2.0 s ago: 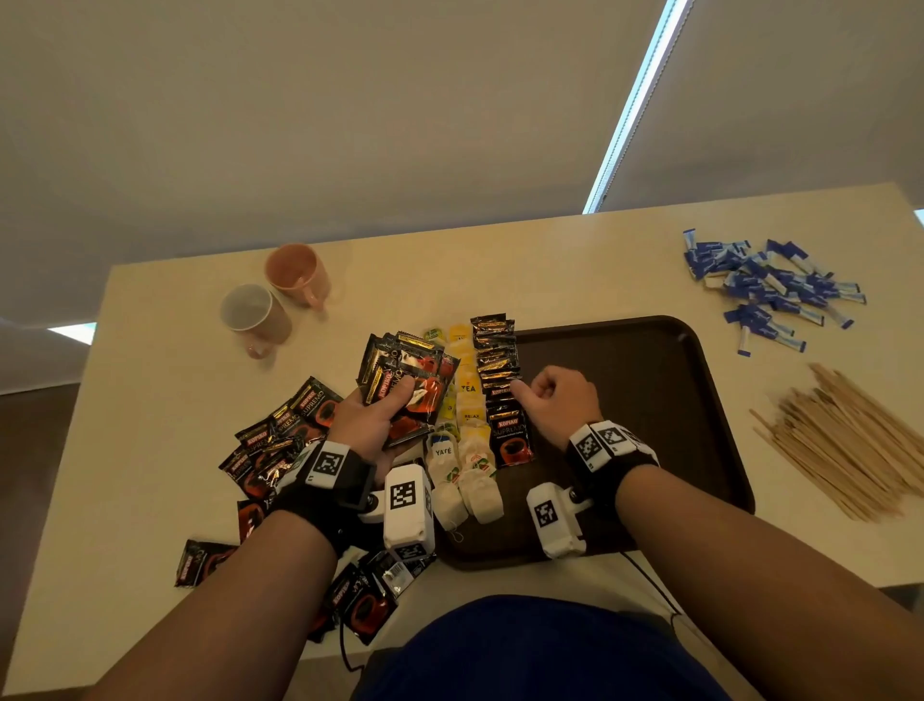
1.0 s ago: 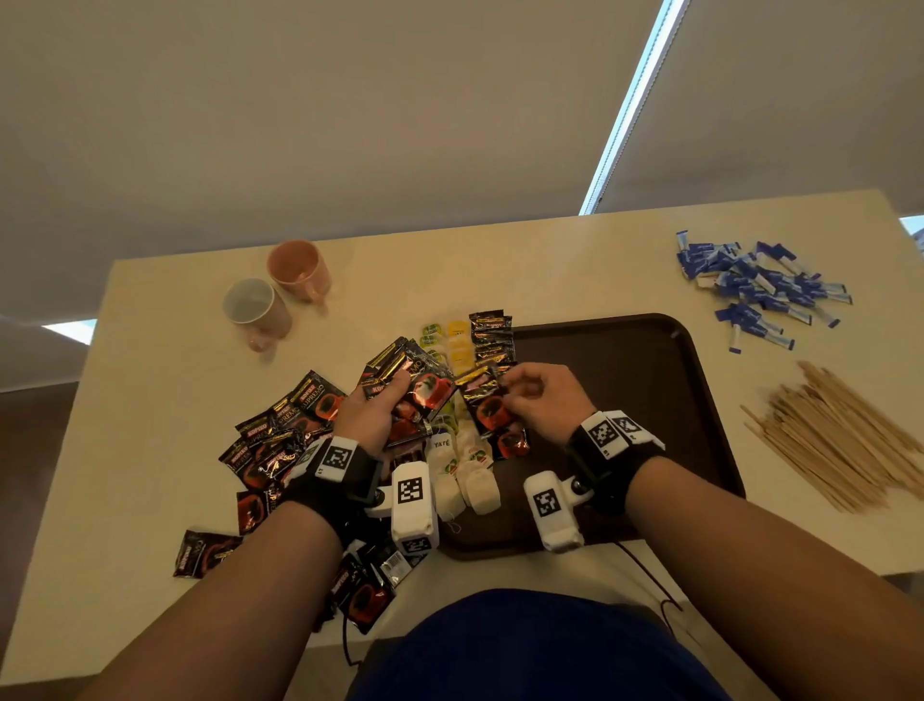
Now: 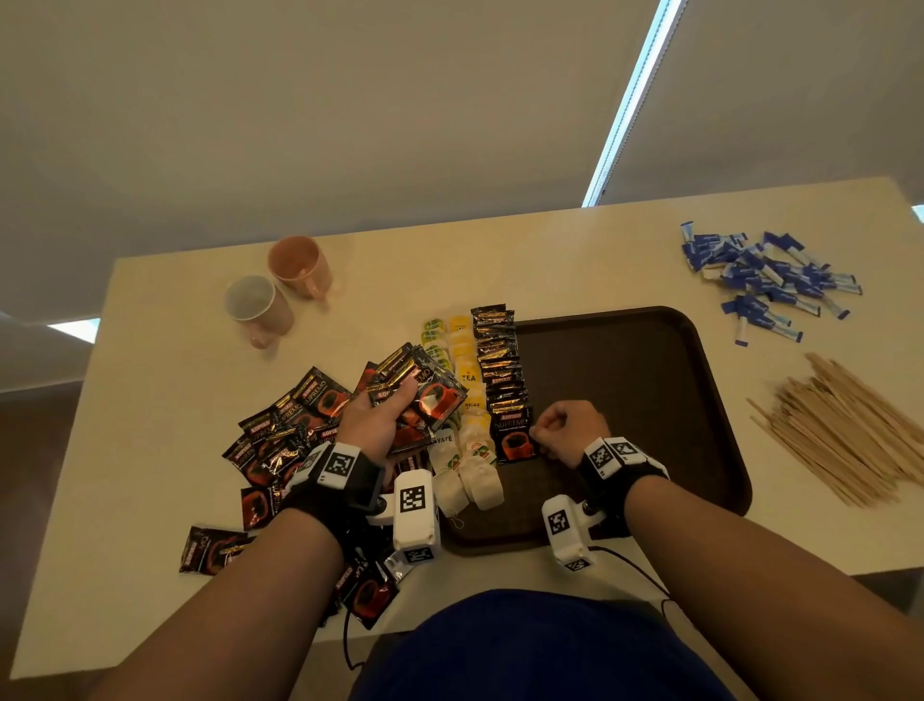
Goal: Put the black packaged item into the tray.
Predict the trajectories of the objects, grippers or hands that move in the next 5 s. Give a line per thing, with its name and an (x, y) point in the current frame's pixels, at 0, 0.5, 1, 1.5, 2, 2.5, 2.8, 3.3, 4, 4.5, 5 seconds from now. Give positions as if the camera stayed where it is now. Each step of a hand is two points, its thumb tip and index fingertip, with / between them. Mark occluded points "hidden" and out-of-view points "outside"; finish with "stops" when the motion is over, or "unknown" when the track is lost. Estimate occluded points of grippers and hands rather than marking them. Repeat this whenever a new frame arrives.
bunch of black coffee sachets: (416, 387) (417, 379) (420, 386) (425, 390) (425, 392) (432, 394) (424, 392) (405, 392) (414, 423) (414, 402) (422, 408)
black coffee sachet: hidden (456, 402) (506, 411) (520, 449) (515, 446) (514, 460) (514, 460) (514, 460) (514, 460) (514, 460) hidden
black coffee sachet: hidden hidden hidden hidden hidden hidden (455, 408) (457, 417) (457, 426) (459, 423) (531, 477)
left hand: (415, 379)/(407, 383) (444, 387)/(426, 383) (421, 392)/(414, 391) (425, 394)/(418, 391) (423, 398)/(415, 398) (437, 401)/(425, 397) (438, 394)/(431, 394) (424, 395)/(414, 394) (429, 385)/(430, 399) (404, 390)/(396, 399) (418, 378)/(416, 396)
right hand: (532, 431)/(537, 428) (454, 396)/(468, 376) (521, 402)/(521, 390) (533, 440)/(537, 433) (530, 434)/(539, 430) (496, 378)/(510, 391) (462, 400)/(475, 396) (474, 398)/(465, 378) (470, 404)/(473, 394) (475, 402)/(476, 391) (542, 458)/(541, 450)

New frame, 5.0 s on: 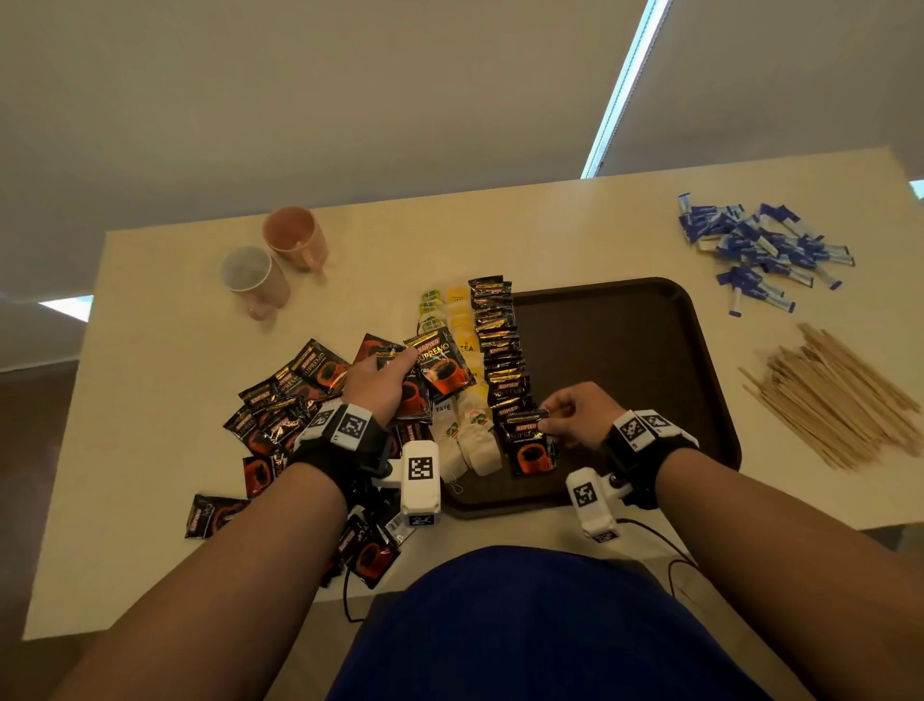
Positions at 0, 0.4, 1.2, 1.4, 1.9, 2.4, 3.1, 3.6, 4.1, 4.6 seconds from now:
black coffee sachet: (528, 442) (522, 440) (520, 443) (523, 437) (522, 424) stops
black coffee sachet: (442, 364) (445, 375) (442, 375) (443, 374) (443, 375) (438, 376) (448, 372) (469, 373) (481, 371) (501, 379)
left hand: (417, 345)/(415, 363) (428, 348)/(418, 373) (413, 352)/(413, 370) (415, 351)/(415, 367) (414, 354)/(411, 367) (410, 355)/(407, 367) (424, 350)/(424, 368) (431, 383)/(436, 374) (443, 374)/(424, 368) (425, 371)/(430, 372)
right hand: (539, 425)/(538, 417) (531, 422)/(535, 412) (527, 426)/(533, 420) (534, 421)/(537, 412) (536, 409)/(541, 402) (525, 404)/(532, 389) (528, 362)/(537, 375) (472, 367)/(484, 359) (487, 368)/(497, 360) (506, 381)/(505, 368)

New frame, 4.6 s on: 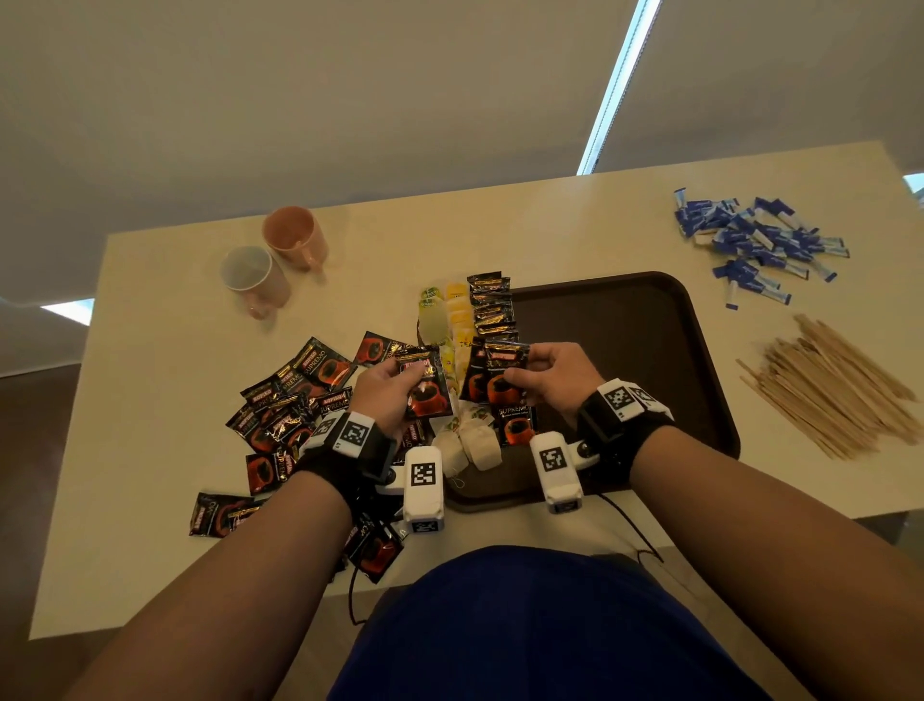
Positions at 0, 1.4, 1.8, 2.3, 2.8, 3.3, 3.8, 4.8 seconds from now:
black coffee sachet: (501, 373) (517, 438) (518, 436) (515, 459) (514, 446) (516, 441) (516, 446) hidden
black coffee sachet: hidden hidden hidden hidden hidden hidden (471, 404) (520, 461)
left hand: (425, 366)/(431, 367) (427, 366)/(433, 366) (429, 364)/(433, 365) (428, 365)/(433, 367) (423, 364)/(429, 365) (427, 368)/(429, 365) (473, 389)/(469, 374) (445, 397)/(453, 393)
right hand: (506, 375)/(505, 363) (525, 435)/(533, 418) (537, 435)/(540, 427) (525, 459)/(538, 436) (514, 443)/(533, 417) (520, 428)/(538, 411) (489, 400)/(493, 400) (533, 450)/(540, 437)

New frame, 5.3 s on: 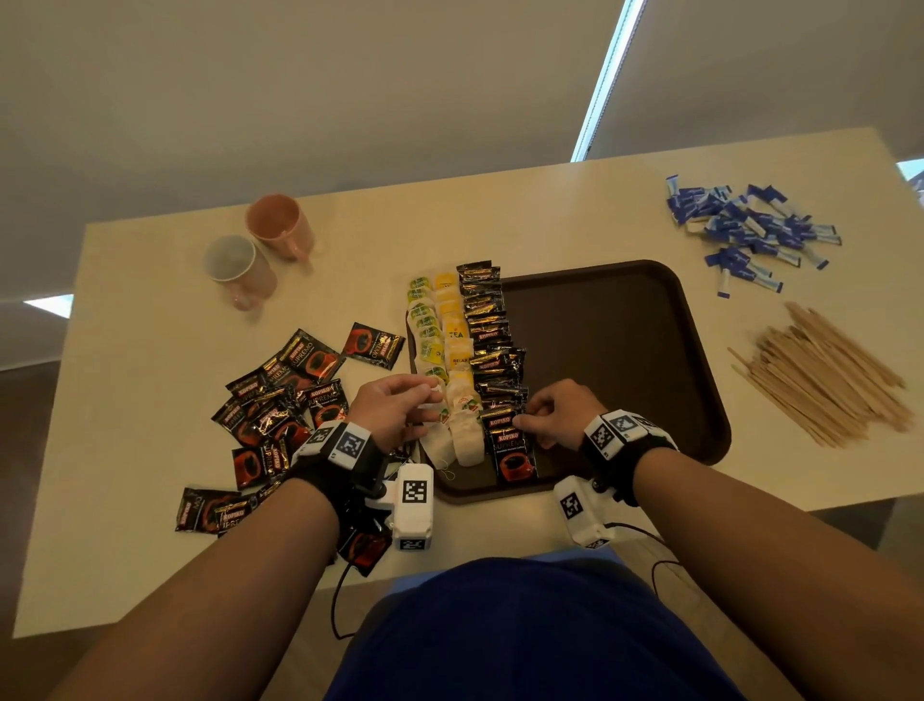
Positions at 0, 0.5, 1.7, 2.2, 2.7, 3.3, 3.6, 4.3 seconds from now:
bunch of black coffee sachets: (271, 392) (271, 392) (271, 391) (280, 374) (304, 348) (509, 353) (495, 333) (475, 354)
left hand: (427, 387)/(437, 382) (413, 384)/(422, 379) (294, 411)/(240, 382) (286, 387)/(258, 371) (306, 344)/(267, 333) (512, 353)/(478, 329) (495, 340)/(475, 325) (484, 352)/(474, 337)
right hand: (513, 417)/(525, 421) (527, 389)/(520, 368) (353, 401)/(358, 411) (372, 387)/(374, 396) (446, 355)/(449, 369) (510, 363)/(511, 348) (509, 340)/(509, 325) (512, 344)/(507, 327)

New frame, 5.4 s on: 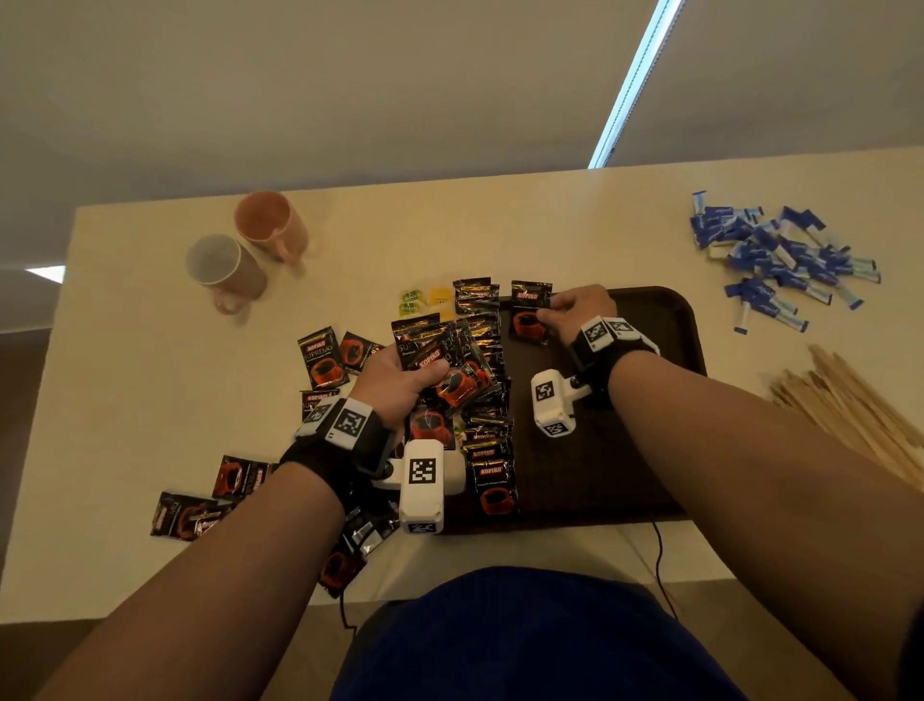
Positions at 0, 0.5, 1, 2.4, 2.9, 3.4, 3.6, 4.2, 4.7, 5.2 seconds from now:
bunch of black coffee sachets: (442, 367) (449, 356) (453, 348) (440, 333) (439, 333) (435, 328) (427, 327) (420, 326) (436, 341) (433, 342)
black coffee sachet: (530, 311) (514, 309) (517, 281) stops
black coffee sachet: hidden hidden hidden (481, 318) (481, 323) (475, 320) (477, 323) (494, 304) (523, 324) (518, 313)
black coffee sachet: hidden hidden hidden hidden hidden hidden hidden (451, 317) (467, 334) (464, 337)
black coffee sachet: hidden hidden hidden (422, 313) (421, 315) (417, 307) (410, 302) (391, 304) (405, 315) (404, 317)
left hand: (445, 359)/(439, 349) (452, 349)/(446, 341) (467, 335)/(458, 327) (460, 335)/(453, 326) (449, 313)/(447, 323) (444, 304)/(447, 321) (443, 303)/(442, 319) (427, 310)/(419, 321) (440, 322)/(427, 332) (436, 322)/(426, 332)
right hand: (539, 308)/(549, 302) (530, 305)/(533, 313) (488, 326)/(493, 326) (499, 321)/(497, 309) (498, 317)/(489, 299) (489, 315)/(482, 301) (491, 320)/(486, 305) (508, 309)/(513, 305) (531, 331)/(539, 321) (522, 320)/(531, 314)

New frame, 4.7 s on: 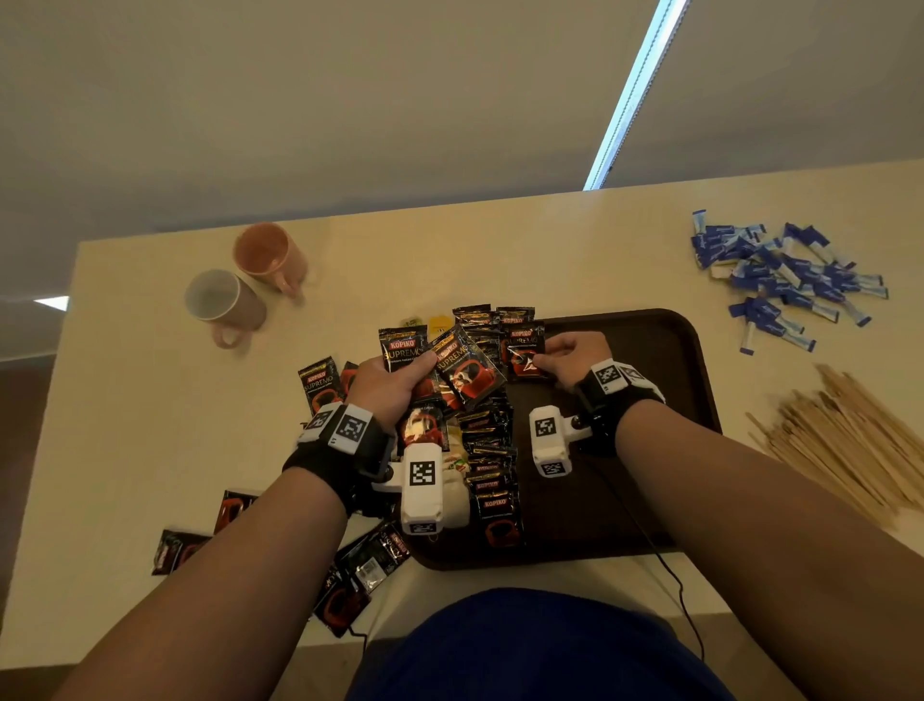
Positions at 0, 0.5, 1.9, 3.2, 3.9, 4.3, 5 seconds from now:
bunch of black coffee sachets: (436, 373) (433, 374) (441, 383) (430, 379) (448, 399) (444, 400) (450, 391)
black coffee sachet: (524, 351) (519, 341) (517, 322) stops
black coffee sachet: (468, 366) (465, 368) (505, 371) (520, 354) hidden hidden (518, 333)
black coffee sachet: (404, 348) (403, 350) (424, 359) (413, 356) (453, 357) (478, 357) (522, 368)
left hand: (439, 355)/(427, 363) (435, 355)/(426, 363) (445, 372)/(441, 363) (434, 367)/(431, 356) (458, 365)/(460, 361) (455, 385)/(456, 368) (450, 382)/(450, 362)
right hand: (533, 358)/(540, 346) (524, 346)/(532, 339) (510, 360)/(517, 344) (533, 340)/(543, 338) (468, 362)/(479, 350) (495, 356)/(499, 348) (536, 364)/(540, 358)

